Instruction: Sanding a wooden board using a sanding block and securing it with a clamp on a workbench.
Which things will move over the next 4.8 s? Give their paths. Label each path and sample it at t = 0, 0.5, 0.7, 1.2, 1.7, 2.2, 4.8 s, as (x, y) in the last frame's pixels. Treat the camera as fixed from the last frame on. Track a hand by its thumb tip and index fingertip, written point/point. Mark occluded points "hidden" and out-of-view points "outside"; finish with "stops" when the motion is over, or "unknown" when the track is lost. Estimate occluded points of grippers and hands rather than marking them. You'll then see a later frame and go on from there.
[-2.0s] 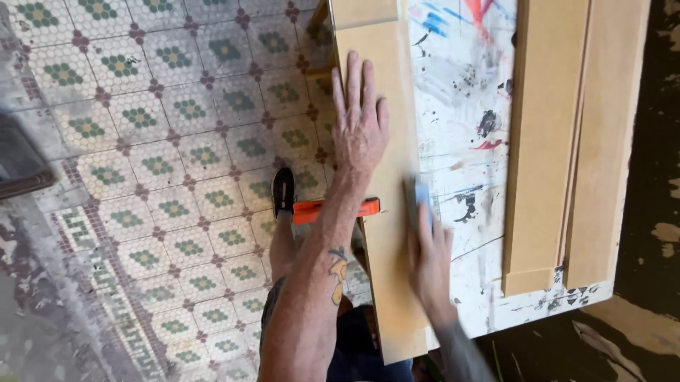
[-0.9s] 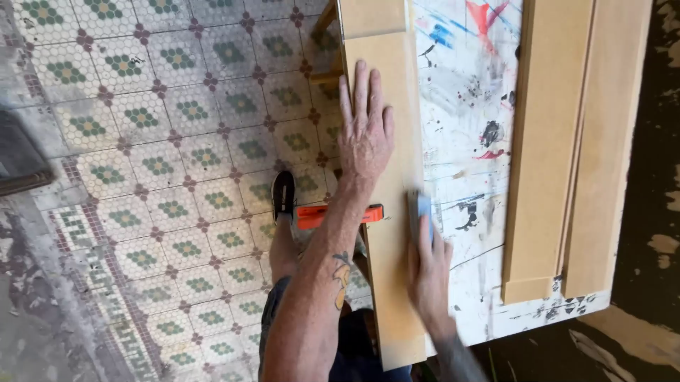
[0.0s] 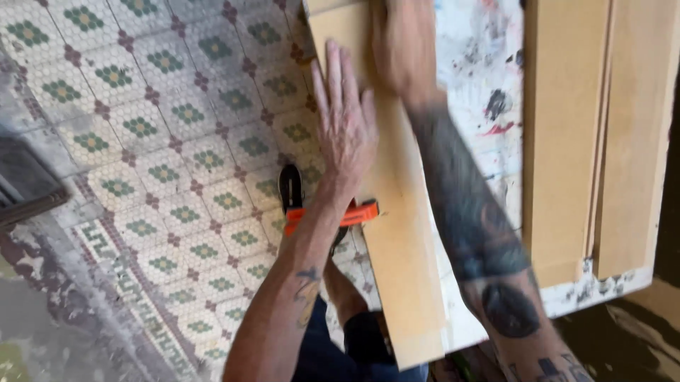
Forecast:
blue-grey sanding block: (467, 234) (491, 244) (491, 252) (450, 208) (404, 84) (415, 147) (401, 115)
left hand: (367, 86)/(344, 50) (368, 168)/(377, 150) (381, 202)/(410, 162) (356, 140)/(397, 91) (357, 23)/outside (371, 38)/outside outside
right hand: (400, 47)/outside (473, 269)/(486, 244) (468, 270)/(520, 249) (437, 239)/(472, 200) (411, 122)/(413, 75) (417, 171)/(418, 125) (406, 160)/(407, 116)

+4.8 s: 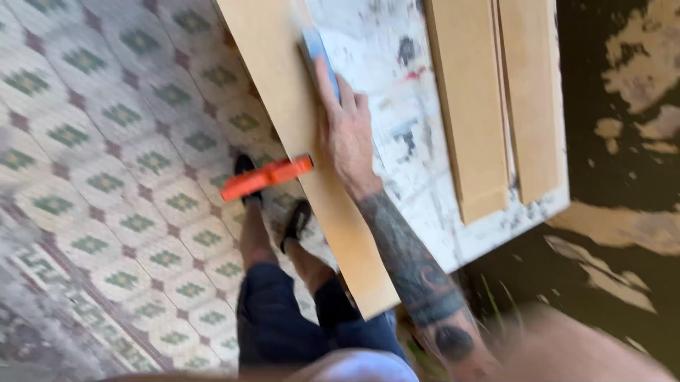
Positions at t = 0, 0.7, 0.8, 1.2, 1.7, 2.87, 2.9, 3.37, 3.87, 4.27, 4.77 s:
blue-grey sanding block: (320, 66) (328, 96) (306, 26) (314, 75) (299, 34) (314, 79) (323, 108) outside (312, 49) (327, 84) (335, 128)
left hand: outside (287, 44)/(263, 6) (285, 45)/(261, 6) stops
right hand: (334, 112)/(324, 64) (334, 123)/(330, 82) (308, 67)/(306, 15) (321, 108)/(316, 61) (321, 87)/(305, 25) (332, 117)/(317, 62) (334, 136)/(326, 91) (319, 64)/(298, 8) unknown

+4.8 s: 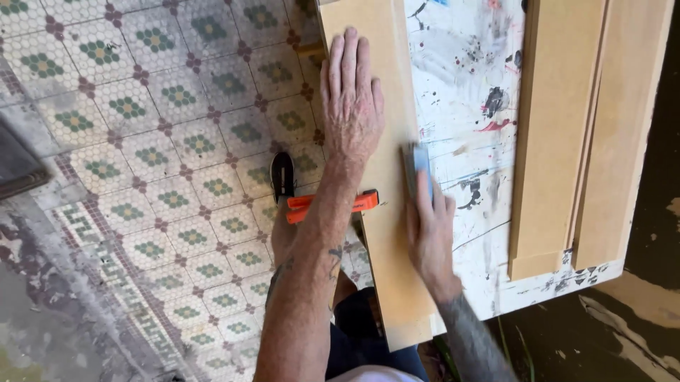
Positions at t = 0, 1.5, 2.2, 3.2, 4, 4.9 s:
blue-grey sanding block: (418, 176) (410, 88) (404, 14) (401, 7) outside (408, 108)
right hand: (416, 198)/(424, 165) (412, 128)/(415, 76) (409, 72)/(412, 17) (406, 71)/(405, 4) (409, 49)/outside (413, 141)/(413, 89)

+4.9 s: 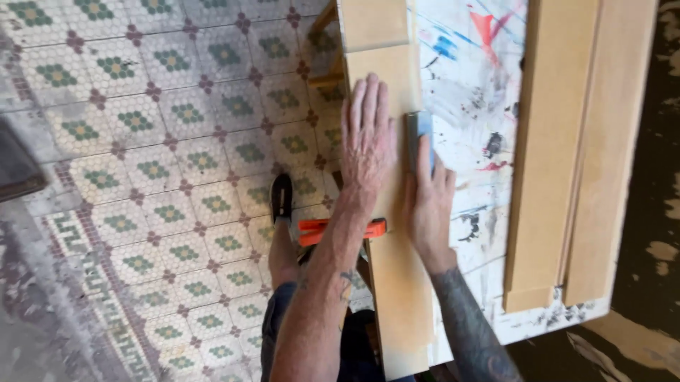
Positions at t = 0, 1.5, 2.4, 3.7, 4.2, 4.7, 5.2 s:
blue-grey sanding block: (420, 142) (420, 140) (416, 33) (413, 116) (416, 91) (416, 46) (417, 84)
right hand: (422, 172)/(426, 126) (413, 164)/(423, 118) (417, 102)/(426, 42) (408, 118)/(423, 91) (409, 126)/(422, 77) (412, 90)/(423, 32) (424, 128)/(427, 72)

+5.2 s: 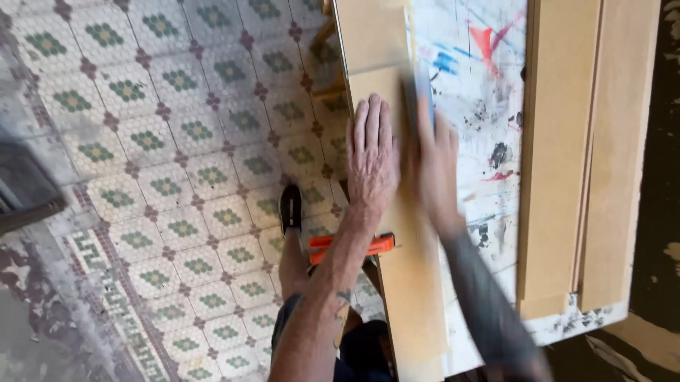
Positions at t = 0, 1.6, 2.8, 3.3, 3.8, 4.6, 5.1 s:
blue-grey sanding block: (419, 102) (479, 292) (434, 268) (430, 172) (435, 232) (442, 330) (439, 319)
left hand: (391, 132)/(385, 101) (386, 202)/(425, 152) (396, 291)/(403, 262) (410, 290)/(401, 260) (413, 284)/(397, 249) (410, 280)/(396, 251) (407, 277)/(394, 251)
right hand: (428, 144)/(428, 91) (457, 310)/(502, 294) (437, 299)/(452, 273) (422, 196)/(429, 168) unknown

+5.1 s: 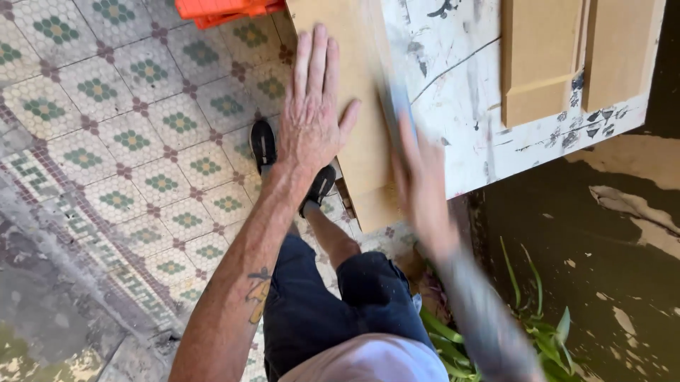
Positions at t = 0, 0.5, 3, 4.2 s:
blue-grey sanding block: (398, 117) (394, 40) hidden (378, 10)
right hand: (403, 142)/(406, 96) (397, 84)/(395, 42) unknown

